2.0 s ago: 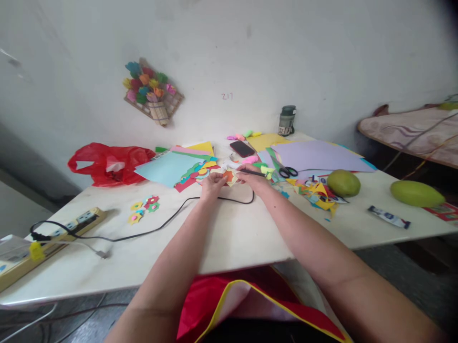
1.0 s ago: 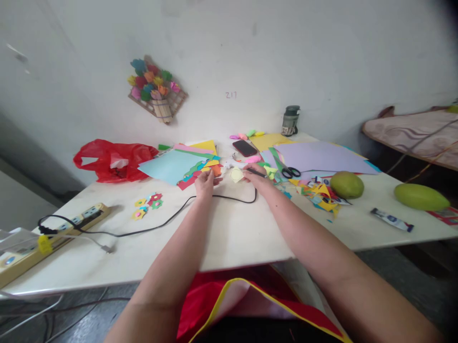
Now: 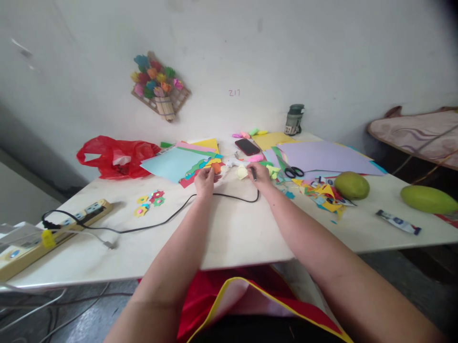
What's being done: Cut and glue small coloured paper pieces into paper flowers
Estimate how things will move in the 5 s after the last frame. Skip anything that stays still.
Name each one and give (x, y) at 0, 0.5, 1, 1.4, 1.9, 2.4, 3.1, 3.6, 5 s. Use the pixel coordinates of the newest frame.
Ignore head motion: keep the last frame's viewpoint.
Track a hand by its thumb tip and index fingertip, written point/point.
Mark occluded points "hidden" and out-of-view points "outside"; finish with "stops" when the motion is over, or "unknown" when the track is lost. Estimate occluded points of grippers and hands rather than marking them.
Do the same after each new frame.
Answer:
orange paper flower cutout: (216, 169) (204, 165) (230, 174) (233, 174) (235, 174) (234, 177) stops
left hand: (214, 166)/(213, 170) (201, 163)/(202, 167) (228, 172)/(225, 178) (208, 167)/(208, 171) (194, 178)/(197, 173) (195, 179)/(195, 177) (208, 179)/(208, 173) (212, 177)/(209, 173) (215, 179)/(210, 174)
right hand: (249, 171)/(246, 169) (244, 163)/(242, 165) (232, 169)/(232, 175) (234, 170)/(235, 174) (236, 170)/(237, 174) (236, 173)/(237, 178) stops

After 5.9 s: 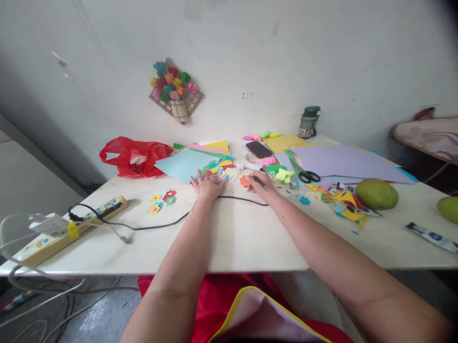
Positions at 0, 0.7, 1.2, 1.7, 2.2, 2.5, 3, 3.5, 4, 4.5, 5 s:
left hand: (225, 180)/(218, 177) (216, 178)/(215, 178) (213, 179)/(214, 180) (213, 178)/(213, 179) (212, 180)/(215, 181) (213, 178)/(215, 180) (214, 180)/(215, 182) (212, 181)/(214, 179) (215, 178)/(214, 180) stops

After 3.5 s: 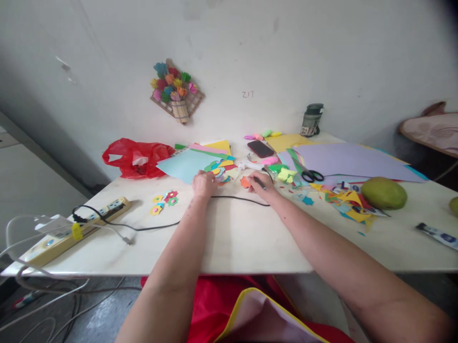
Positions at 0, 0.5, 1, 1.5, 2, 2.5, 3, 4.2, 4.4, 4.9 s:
black pen: (259, 182) (259, 182) (259, 182) (259, 182) (258, 182) (259, 182) (273, 174) (267, 178) (263, 180) (262, 182)
orange paper flower cutout: (245, 182) (245, 182) (244, 182) (244, 182) (243, 182) (244, 182) (257, 170) (249, 178) (246, 181) (246, 185)
small lilac paper piece: hidden hidden hidden hidden hidden hidden (215, 172) (239, 185) (240, 186) (243, 190)
left hand: (214, 181)/(215, 180) (217, 178)/(215, 180) (217, 180)/(216, 183) (219, 179)/(217, 184) (216, 180)/(217, 180) (219, 176)/(216, 180) (214, 167)/(214, 167) (243, 179)/(237, 180) (244, 178)/(239, 179) (248, 180)/(242, 182)
right hand: (246, 178)/(247, 183) (246, 178)/(247, 183) (246, 178)/(247, 183) (246, 179)/(247, 184) (246, 179)/(247, 183) (246, 178)/(247, 183) (259, 166)/(260, 171) (250, 174)/(251, 178) (246, 177)/(248, 181) (245, 178)/(250, 178)

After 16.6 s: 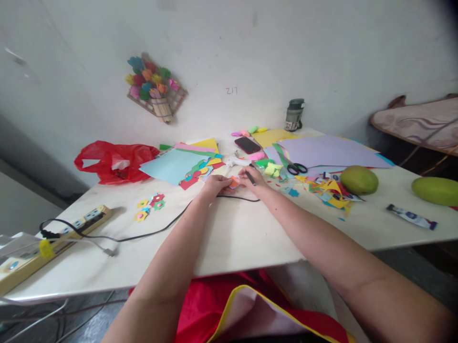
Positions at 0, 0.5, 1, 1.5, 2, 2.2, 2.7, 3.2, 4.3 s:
black pen: (250, 177) (249, 177) (248, 178) (244, 181) (241, 183) (249, 177) (245, 179) (245, 177) (251, 165)
small lilac paper piece: (232, 189) (232, 188) (232, 189) hidden hidden hidden hidden hidden (244, 191)
left hand: (235, 180)/(231, 183) (234, 179)/(230, 183) (234, 181)/(232, 185) (236, 185)/(235, 187) (236, 181)/(228, 178) (235, 182)/(228, 179) (229, 179)/(227, 178) (246, 191)/(242, 188) (251, 195)/(242, 186)

